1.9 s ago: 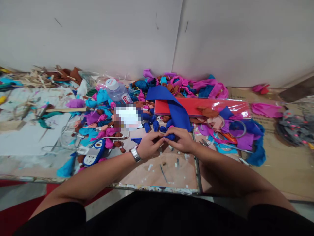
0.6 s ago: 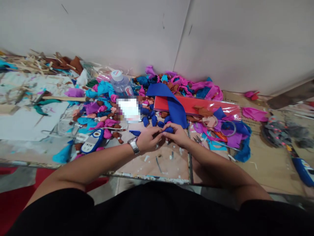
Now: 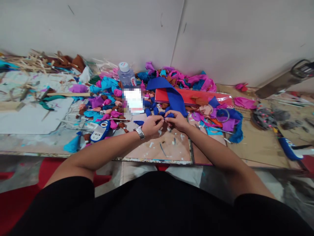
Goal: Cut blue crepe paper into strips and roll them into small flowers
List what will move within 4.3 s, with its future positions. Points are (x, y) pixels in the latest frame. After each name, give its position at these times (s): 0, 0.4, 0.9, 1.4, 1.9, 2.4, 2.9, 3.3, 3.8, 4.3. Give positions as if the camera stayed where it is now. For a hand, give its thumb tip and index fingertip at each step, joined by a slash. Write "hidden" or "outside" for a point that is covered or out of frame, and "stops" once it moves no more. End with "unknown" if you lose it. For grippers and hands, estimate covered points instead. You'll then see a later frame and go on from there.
small rolled blue crepe paper bud: (170, 116) (170, 116) (169, 115) (166, 111) (167, 111) (159, 98) (158, 101) (156, 99) (155, 103) hidden
left hand: (164, 120)/(163, 125) (164, 120)/(163, 125) (164, 119)/(163, 123) (162, 115)/(161, 120) (163, 116)/(162, 121) (166, 124)/(165, 127) stops
right hand: (164, 120)/(165, 117) (164, 119)/(165, 117) (165, 119)/(165, 114) (165, 118)/(166, 109) (163, 113)/(164, 109) (157, 102)/(155, 98) (156, 105)/(155, 100) (156, 101)/(156, 96) (154, 105)/(154, 100) (152, 107)/(153, 103)

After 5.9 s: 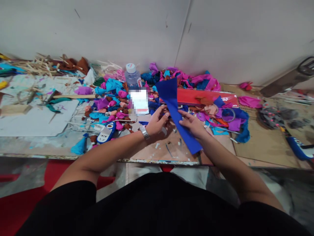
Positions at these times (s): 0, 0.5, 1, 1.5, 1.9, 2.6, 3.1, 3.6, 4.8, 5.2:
blue crepe paper sheet: (176, 113) (176, 126) (178, 126) (179, 126) (178, 119) (176, 118) (204, 104) (179, 103) (176, 112) (176, 113)
left hand: (169, 114)/(169, 107) (175, 126)/(173, 116) (176, 127)/(175, 118) (175, 124)/(174, 117) (164, 111)/(161, 106) (167, 118)/(168, 111) (178, 125)/(184, 119) (172, 119)/(172, 115) (169, 121)/(169, 109) (171, 130)/(173, 120)
right hand: (179, 122)/(177, 111) (180, 120)/(173, 122) (178, 122)/(179, 125) (180, 124)/(181, 127) (194, 113)/(195, 116) (189, 112)/(192, 104) (190, 111)/(189, 102) (190, 113)/(187, 109) (198, 114)/(198, 109) (208, 134)/(206, 129)

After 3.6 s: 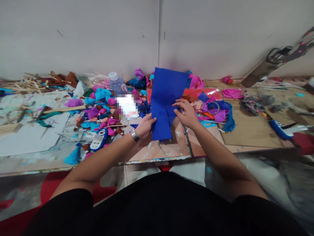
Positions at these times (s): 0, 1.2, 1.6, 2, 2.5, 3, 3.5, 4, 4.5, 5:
blue crepe paper sheet: (164, 102) (164, 111) (164, 112) (162, 109) stops
pink-handled thread snips: (195, 126) (195, 126) (195, 124) (196, 122) (178, 143) (171, 154) (170, 150) (169, 149) (170, 147) (170, 146)
left hand: (160, 118)/(160, 114) (158, 120)/(157, 109) (161, 128)/(162, 119) (160, 124)/(160, 118) stops
right hand: (175, 110)/(173, 107) (185, 110)/(184, 106) (197, 128)/(195, 124) (197, 125)/(197, 124) (179, 141)/(174, 143) (173, 151)/(167, 152) (170, 146)/(165, 147) (170, 146)/(164, 146) (170, 142)/(164, 145) (169, 142)/(166, 147)

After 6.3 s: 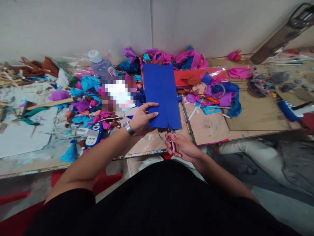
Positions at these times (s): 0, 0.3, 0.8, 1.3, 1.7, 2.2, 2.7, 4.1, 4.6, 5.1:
pink-handled thread snips: (171, 140) (171, 140) (172, 139) (172, 138) (172, 138) (172, 136) (172, 136) (172, 133) stops
right hand: (170, 134)/(167, 138) (170, 134)/(167, 138) (171, 133)/(167, 138) (171, 132)/(167, 137) (170, 132)/(167, 137) (171, 131)/(167, 136) (170, 130)/(167, 135) (171, 126)/(168, 133) stops

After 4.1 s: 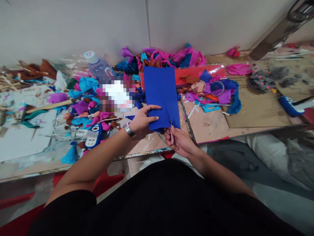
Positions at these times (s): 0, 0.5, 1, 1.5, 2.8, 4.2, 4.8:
blue crepe paper sheet: (162, 98) (162, 98) (162, 98) (163, 99) (164, 102) (162, 106) (163, 106)
left hand: (160, 118)/(160, 108) (160, 118)/(160, 108) (160, 118)/(160, 108) (160, 119)/(161, 108) (161, 121)/(162, 110) (161, 121)/(163, 114) (159, 120)/(162, 112)

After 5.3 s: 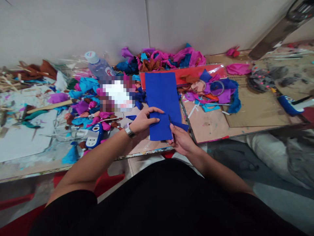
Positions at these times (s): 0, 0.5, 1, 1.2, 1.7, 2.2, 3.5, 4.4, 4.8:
blue crepe paper sheet: (163, 106) (164, 108) (165, 109) (165, 111) (164, 115) stops
left hand: (160, 120)/(163, 113) (161, 122)/(164, 115) (162, 121)/(164, 115) (160, 113)/(161, 107) (162, 119)/(162, 113) stops

